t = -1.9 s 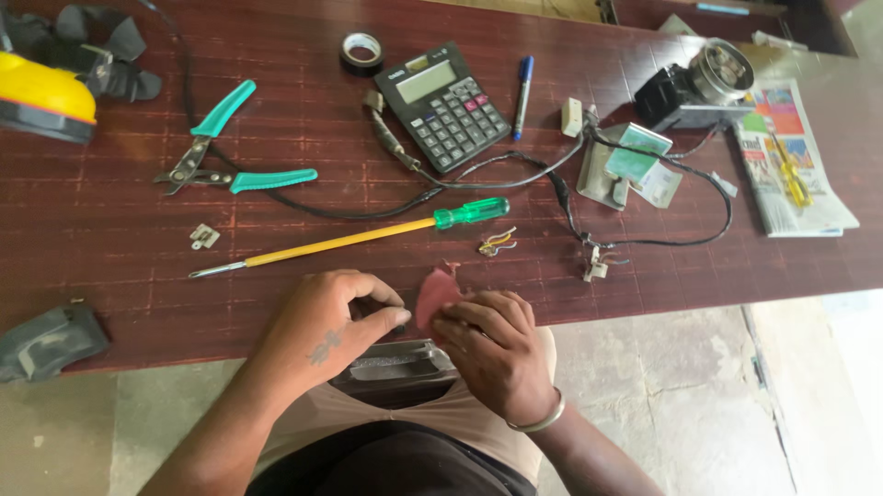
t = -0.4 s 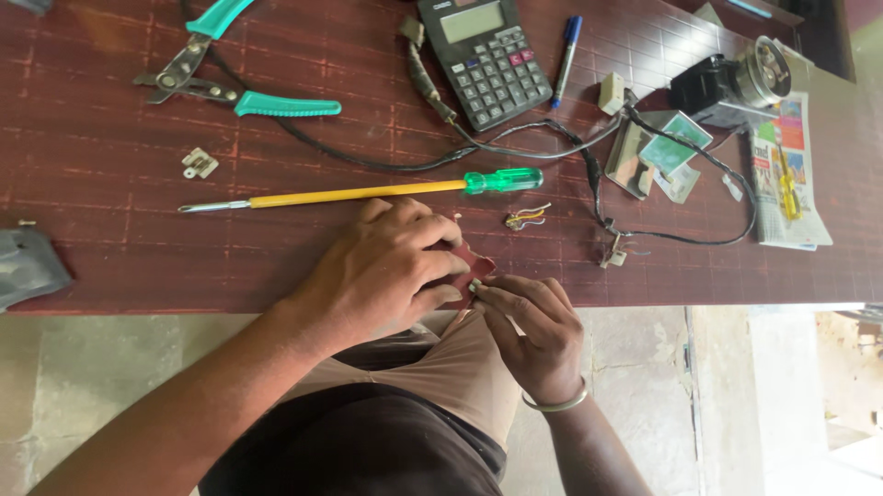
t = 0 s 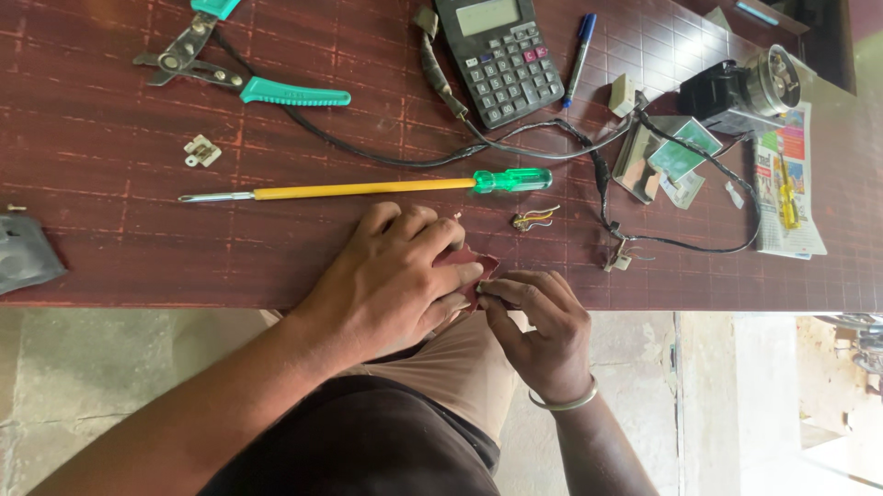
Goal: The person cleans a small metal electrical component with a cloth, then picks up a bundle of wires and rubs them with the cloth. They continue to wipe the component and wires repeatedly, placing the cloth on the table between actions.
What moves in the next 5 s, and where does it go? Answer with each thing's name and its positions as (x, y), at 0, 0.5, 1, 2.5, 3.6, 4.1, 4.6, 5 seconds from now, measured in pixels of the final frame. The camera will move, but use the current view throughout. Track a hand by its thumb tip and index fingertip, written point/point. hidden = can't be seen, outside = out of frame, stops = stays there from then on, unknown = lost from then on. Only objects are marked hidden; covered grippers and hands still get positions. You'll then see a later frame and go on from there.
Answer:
red abrasive cloth piece: (475, 265) (490, 276) (505, 275) (524, 289) (523, 285) (518, 287) (512, 287) (520, 284)
small metal switch with black end: (480, 289) (489, 303) (499, 305) hidden hidden hidden hidden hidden
left hand: (458, 310)/(474, 270) (476, 313)/(493, 285) (474, 295)/(508, 300) (480, 293)/(526, 283) (487, 307)/(523, 280) (478, 293)/(523, 278) (482, 286)/(526, 278) (487, 288)/(526, 281)
right hand: (483, 298)/(488, 284) (496, 312)/(499, 297) (501, 314)/(510, 300) (508, 307)/(521, 290) (506, 309)/(518, 288) (513, 307)/(521, 285) (510, 311)/(521, 292) (505, 309)/(516, 290)

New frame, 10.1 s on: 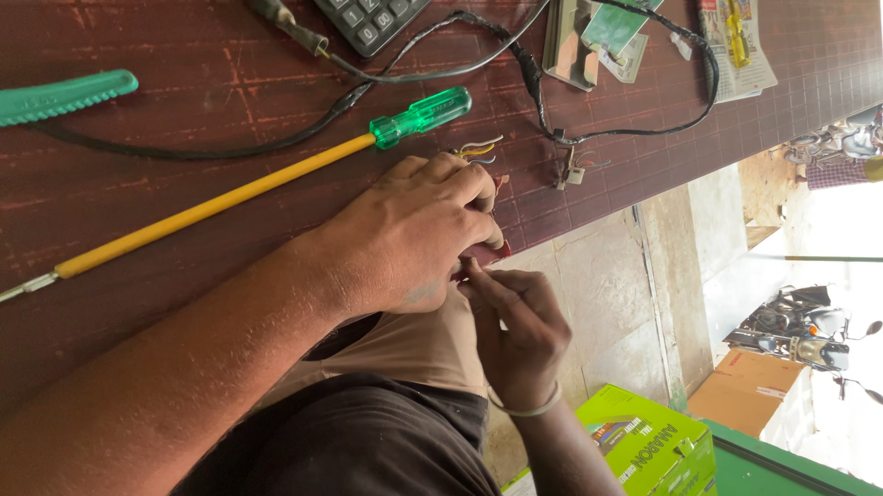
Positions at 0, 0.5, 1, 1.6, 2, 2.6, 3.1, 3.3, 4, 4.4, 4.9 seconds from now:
small metal switch with black end: hidden hidden hidden hidden (474, 265) (502, 273) (501, 276) (500, 277) (503, 281) (504, 281) (499, 276)
left hand: (450, 268)/(495, 243) (447, 267)/(495, 247) (444, 261)/(495, 244) (452, 272)/(503, 244) (451, 259)/(499, 240) (452, 261)/(498, 240) (457, 256)/(485, 227) (468, 261)/(490, 226) (463, 267)/(493, 229) stops
right hand: (473, 283)/(478, 263) (481, 278)/(484, 259) (486, 277)/(493, 254) (469, 288)/(478, 263) (472, 285)/(483, 261) (513, 288)/(509, 263) (532, 280)/(499, 266) (531, 281)/(499, 268) (536, 284)/(505, 273) (535, 283)/(507, 273) (522, 281)/(502, 261)

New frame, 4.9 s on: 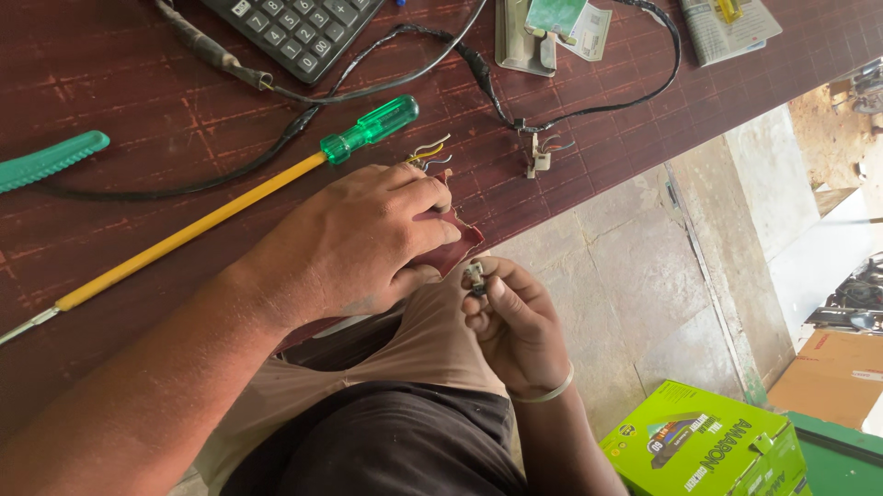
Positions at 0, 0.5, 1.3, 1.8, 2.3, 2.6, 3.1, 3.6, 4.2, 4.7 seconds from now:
red abrasive cloth piece: (454, 244) (429, 250) (403, 255) (401, 255) (406, 255) stops
small metal switch with black end: (476, 278) (455, 263) hidden hidden hidden hidden hidden hidden hidden hidden
left hand: (428, 275)/(450, 232) (426, 256)/(446, 238) (413, 255)/(450, 240) (416, 259)/(449, 242) (411, 266)/(448, 244) (416, 269)/(451, 246) (416, 254)/(448, 246) (418, 261)/(450, 244) stops
right hand: (500, 281)/(479, 263) (459, 280)/(462, 255) (460, 287)/(454, 261) (459, 287)/(450, 262) (454, 286)/(443, 262) (455, 287)/(443, 264) (456, 287)/(448, 264) (455, 285)/(443, 265) (452, 292)/(440, 266) (452, 292)/(441, 268)

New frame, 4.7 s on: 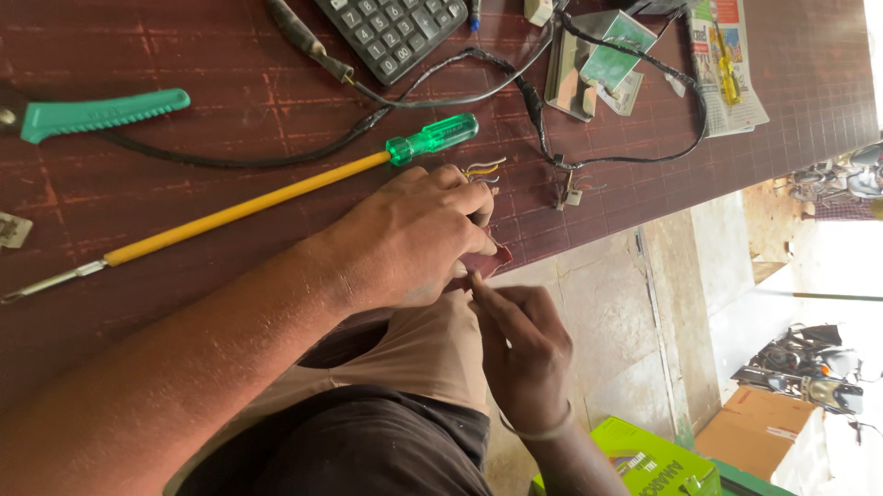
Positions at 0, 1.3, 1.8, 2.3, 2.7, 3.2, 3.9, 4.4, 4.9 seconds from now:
red abrasive cloth piece: (484, 258) (492, 260) (507, 262) (541, 329) (310, 227) outside outside stops
small metal switch with black end: hidden (490, 284) (512, 285) (536, 296) (534, 281) (513, 258) (470, 293) (417, 360) (327, 328)
left hand: (458, 270)/(489, 256) (462, 280)/(498, 249) (468, 274)/(495, 255) (485, 360)/(497, 342) (238, 276)/(274, 229) (219, 31)/(248, 4) (496, 382)/(503, 303) (420, 419)/(423, 380) (331, 351)/(311, 315)
right hand: (481, 302)/(476, 277) (489, 304)/(494, 275) (535, 297)/(513, 281) (560, 306)/(535, 288) (555, 288)/(532, 274) (536, 264)/(515, 249) (505, 285)/(471, 277) (450, 341)/(413, 315) (479, 293)/(476, 264)

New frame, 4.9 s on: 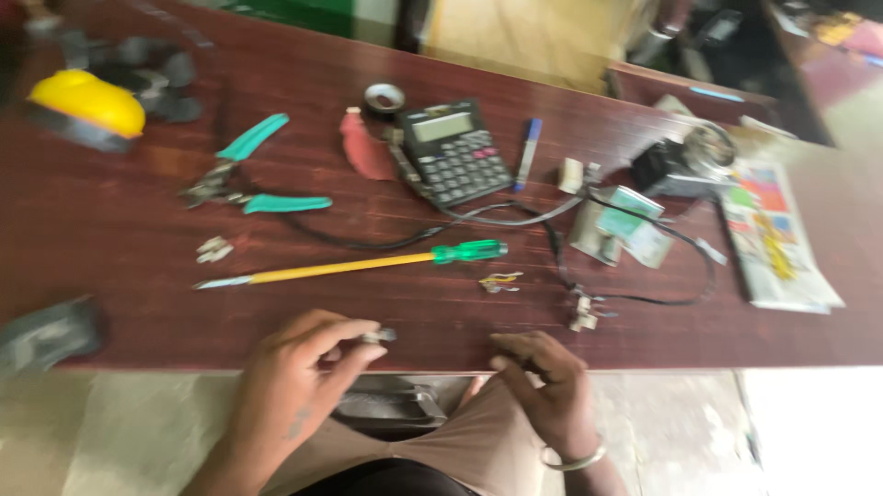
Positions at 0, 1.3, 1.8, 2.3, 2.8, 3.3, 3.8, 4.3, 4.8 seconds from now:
small metal switch with black end: (378, 336) (384, 334) (426, 365) (430, 352) (447, 346) (466, 357) (477, 362) (482, 373) (477, 376)
small white contact plate with eyelet: (214, 249) (214, 249) (214, 249) (214, 249) (254, 271) (418, 360) (438, 383) (447, 385) (456, 383)
left hand: (376, 352)/(372, 325) (380, 348)/(377, 326) (417, 382)/(413, 353) (281, 289)/(249, 257) (268, 277)/(255, 259) (425, 371)/(417, 341) (439, 398)/(446, 368) (443, 402)/(453, 368) (454, 405)/(462, 365)
right hand: (497, 363)/(497, 338) (573, 334)/(611, 322) (442, 377)/(446, 343) (439, 371)/(444, 350) (459, 358)/(462, 336) (479, 370)/(485, 347) (485, 375)/(493, 353) (488, 388)/(502, 365) (484, 395)/(500, 374)

